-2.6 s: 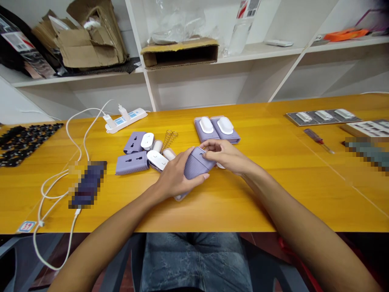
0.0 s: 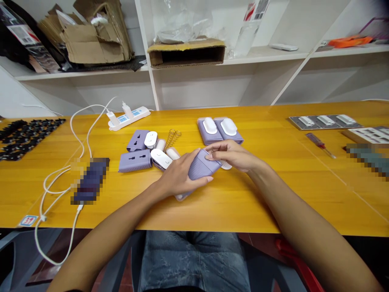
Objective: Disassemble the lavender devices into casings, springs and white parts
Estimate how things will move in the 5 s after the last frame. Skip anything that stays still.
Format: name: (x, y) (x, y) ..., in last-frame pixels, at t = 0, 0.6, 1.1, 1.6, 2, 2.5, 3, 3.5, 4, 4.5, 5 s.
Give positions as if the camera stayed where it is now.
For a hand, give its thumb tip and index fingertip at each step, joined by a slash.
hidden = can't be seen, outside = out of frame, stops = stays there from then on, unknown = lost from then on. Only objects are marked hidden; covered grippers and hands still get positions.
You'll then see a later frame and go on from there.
right hand: (205, 158)/(202, 156) (210, 160)/(204, 159) (211, 161)/(204, 158) (210, 161)/(204, 158) (210, 161)/(204, 158) (208, 163)/(204, 162) (205, 159)/(201, 158) (207, 163)/(203, 159) (207, 163)/(204, 158) (206, 160)/(205, 155) (207, 149)/(205, 146)

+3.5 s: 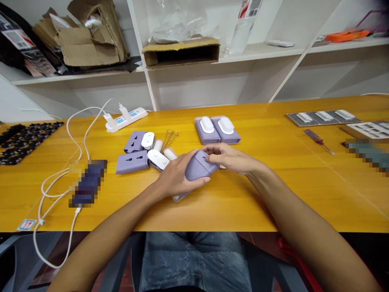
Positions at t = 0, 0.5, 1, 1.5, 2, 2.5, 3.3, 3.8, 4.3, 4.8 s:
short lavender end cap: (207, 160) (206, 160) (207, 159) (206, 155) (205, 153) (213, 141) (230, 132) (243, 126) (233, 130) (223, 135)
flat lavender pusher plate: hidden hidden hidden hidden hidden hidden (205, 159) (204, 159) (196, 148) (186, 148)
long wire spring: hidden hidden hidden hidden hidden (202, 152) hidden hidden (203, 146) (194, 145)
right hand: (204, 162)/(200, 159) (203, 163)/(200, 158) (202, 160)/(201, 155) (203, 149)/(201, 146) (195, 152)/(196, 149) (207, 135)/(208, 139) (231, 118)/(228, 128) (250, 115)/(244, 124) (239, 117)/(236, 128) (224, 122)/(225, 135)

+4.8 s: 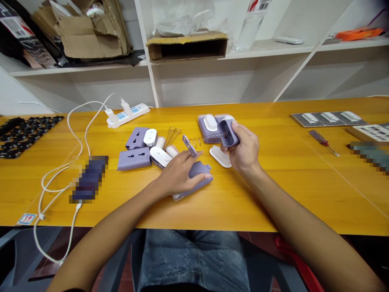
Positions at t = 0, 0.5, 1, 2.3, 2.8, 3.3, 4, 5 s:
short lavender end cap: (229, 133) (226, 136) (227, 136) (223, 137) (219, 140) (210, 143) (204, 151) (203, 151)
flat lavender pusher plate: (190, 146) (184, 136) (185, 143) (184, 147) (184, 157) (180, 158) (181, 160) (183, 160)
long wire spring: (198, 143) (194, 136) (195, 141) (196, 145) (198, 152) (193, 156) (191, 160) (190, 158)
left hand: (210, 178)/(205, 154) (199, 158)/(197, 149) (198, 155)/(191, 157) (194, 153)/(190, 138) (199, 159)/(197, 151) (202, 161)/(194, 151) (199, 160)/(195, 152) (194, 157)/(192, 157)
right hand: (230, 120)/(230, 134) (229, 123)/(227, 132) (231, 124)/(228, 134) (224, 129)/(219, 130) (219, 131)/(214, 131) (214, 140)/(209, 131) (206, 148)/(203, 138) (199, 151)/(198, 141)

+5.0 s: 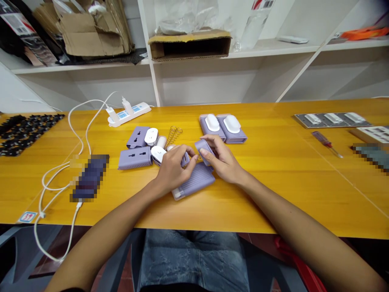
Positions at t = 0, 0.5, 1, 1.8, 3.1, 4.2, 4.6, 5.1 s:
short lavender end cap: (205, 151) (211, 146) (238, 129) (207, 151) (245, 125) (203, 152) (202, 155) hidden
flat lavender pusher plate: (185, 160) (178, 156) (202, 149) hidden hidden (175, 147) (193, 160) (194, 156)
long wire spring: (192, 158) (191, 154) (191, 153) (190, 151) (188, 143) (176, 145) stops
left hand: (195, 157)/(194, 157) (198, 155)/(189, 138) (208, 169)/(207, 155) (194, 154)/(195, 147) (191, 147)/(186, 150) (185, 149)/(181, 148) (188, 147)/(180, 146) (190, 148)/(178, 146)
right hand: (201, 151)/(200, 141) (211, 139)/(208, 135) (239, 121)/(240, 120) (207, 147)/(205, 138) (245, 114)/(241, 116) (194, 161)/(192, 149) (196, 159)/(189, 155) (190, 165)/(187, 153)

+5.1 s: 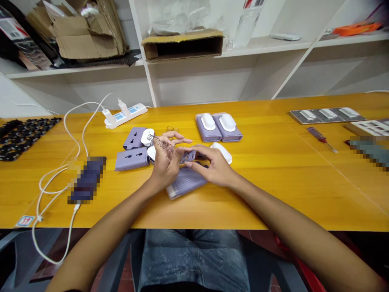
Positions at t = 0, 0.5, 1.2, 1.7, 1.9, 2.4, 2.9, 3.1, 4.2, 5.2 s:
flat lavender pusher plate: (189, 156) (195, 151) (196, 152) (197, 153) (197, 152) (197, 153) (196, 153) (196, 153) (195, 154) (202, 147)
long wire spring: (168, 147) (174, 137) (176, 140) (181, 143) (182, 143) (182, 144) (181, 145) (181, 145) (183, 145) (178, 139)
left hand: (184, 147)/(172, 146) (192, 151)/(190, 144) (193, 152)/(190, 152) (196, 157)/(192, 155) (196, 158)/(192, 155) (196, 157)/(191, 156) (195, 157)/(191, 155) (195, 157)/(190, 156) (195, 158)/(192, 154) (176, 137)/(173, 140)
right hand: (185, 164)/(182, 153) (189, 164)/(189, 152) (189, 163)/(191, 153) (193, 163)/(194, 159) (193, 163)/(192, 158) (192, 163)/(191, 157) (193, 162)/(190, 156) (194, 162)/(190, 155) (193, 162)/(189, 156) (196, 153)/(199, 150)

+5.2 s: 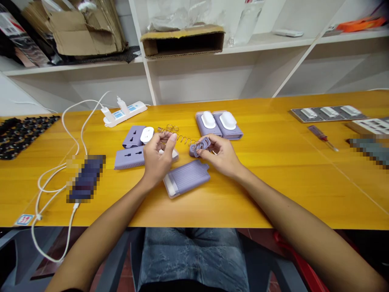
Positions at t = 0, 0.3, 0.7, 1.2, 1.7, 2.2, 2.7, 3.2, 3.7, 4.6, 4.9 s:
flat lavender pusher plate: (202, 145) (207, 139) (200, 148) (198, 149) (197, 148) (196, 147) (200, 148) (199, 150) (200, 150) (196, 146) (195, 146)
long wire spring: (178, 137) (182, 132) (176, 138) (171, 141) (170, 142) (169, 141) (169, 140) (170, 145) (171, 150) (167, 142) (167, 141)
left hand: (176, 135)/(173, 138) (167, 131)/(162, 128) (192, 149)/(187, 143) (195, 149)/(189, 146) (194, 148)/(188, 146) (192, 146)/(186, 143) (190, 144)/(185, 142) (193, 148)/(190, 142) (192, 150)/(193, 145) (191, 148)/(186, 147) (192, 147)/(184, 148)
right hand: (195, 152)/(199, 148) (200, 146)/(203, 141) (195, 152)/(195, 142) (193, 154)/(192, 140) (193, 155)/(192, 138) (192, 156)/(194, 138) (197, 151)/(195, 140) (198, 149)/(195, 143) (200, 147)/(198, 151) (190, 159)/(192, 138) (189, 158)/(193, 139)

